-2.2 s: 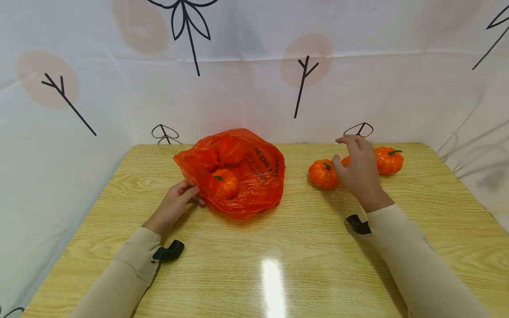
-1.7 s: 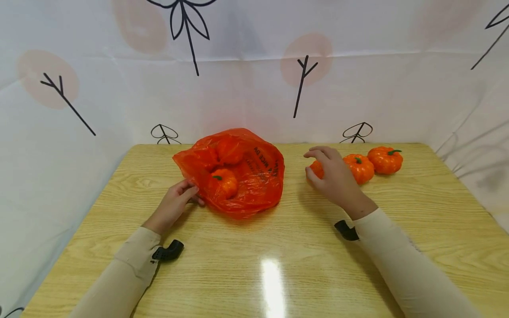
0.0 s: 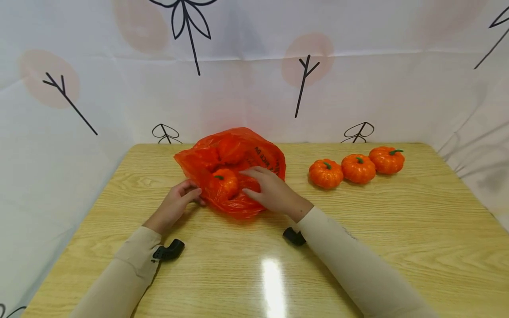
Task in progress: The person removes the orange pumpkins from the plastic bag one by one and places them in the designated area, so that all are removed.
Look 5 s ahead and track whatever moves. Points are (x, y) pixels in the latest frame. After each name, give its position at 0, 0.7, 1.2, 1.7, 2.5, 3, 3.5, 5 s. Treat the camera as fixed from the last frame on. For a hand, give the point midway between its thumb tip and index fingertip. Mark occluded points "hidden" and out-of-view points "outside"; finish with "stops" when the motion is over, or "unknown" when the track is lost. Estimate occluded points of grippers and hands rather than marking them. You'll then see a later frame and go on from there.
small orange pumpkin: (224, 184) (225, 183) (225, 183) (227, 186) (227, 189) (233, 183) (235, 181) (269, 186)
right hand: (248, 183) (235, 180) (235, 183) (237, 186) (236, 188) (242, 181) (245, 181) (279, 187)

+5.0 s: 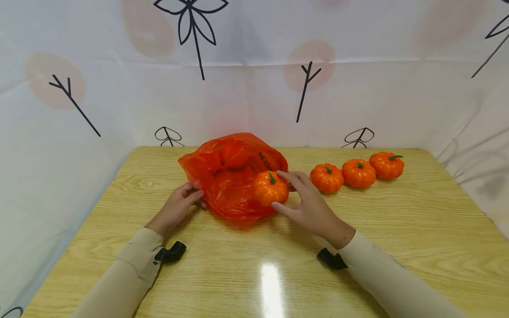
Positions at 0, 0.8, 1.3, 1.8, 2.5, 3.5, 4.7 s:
small orange pumpkin: (271, 189) (289, 192) (302, 194) (310, 193) (315, 191) stops
right hand: (281, 190) (300, 191) (313, 192) (322, 191) (326, 190) (326, 190) (302, 179)

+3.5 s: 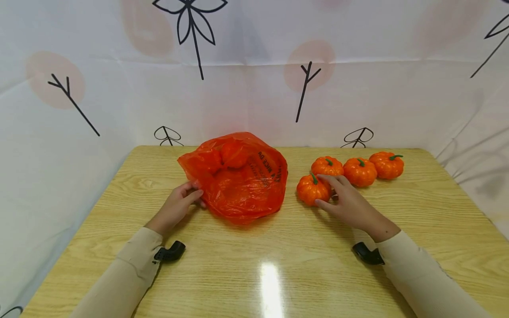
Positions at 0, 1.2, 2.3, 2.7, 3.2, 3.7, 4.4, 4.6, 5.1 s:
red plastic bag: (239, 178) (238, 177) (237, 173) (233, 167) (230, 166) (230, 165) (230, 168) stops
small orange pumpkin: (235, 155) (235, 155) (235, 155) (235, 155) (235, 155) (233, 155) (232, 158) (232, 159) (231, 170)
left hand: (210, 191) (205, 188) (228, 136) (221, 114) (219, 107) (218, 108) (217, 109) (217, 110) (216, 115)
right hand: (325, 189) (301, 179) (265, 188) (247, 171) (236, 157) (234, 155) (231, 159) (231, 160) (232, 170)

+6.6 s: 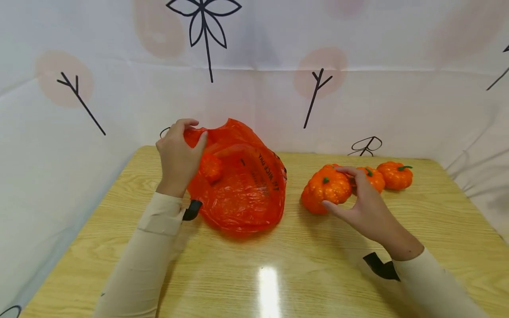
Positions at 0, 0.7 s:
small orange pumpkin: (330, 187) (351, 187)
right hand: (338, 186) (358, 183)

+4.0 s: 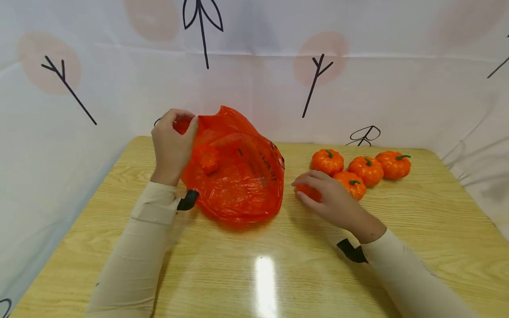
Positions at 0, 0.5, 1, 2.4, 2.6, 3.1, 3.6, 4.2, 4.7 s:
red plastic bag: (234, 167) (231, 168) (230, 167) (223, 166) (223, 167) (224, 168) stops
small orange pumpkin: (207, 159) (207, 159) (207, 159) (202, 157) (202, 158) (206, 160) (208, 168) (242, 193) (284, 214)
right hand: (303, 192) (260, 195) (230, 171) (200, 157) (199, 158) (209, 162) (210, 167) (248, 195) (291, 217)

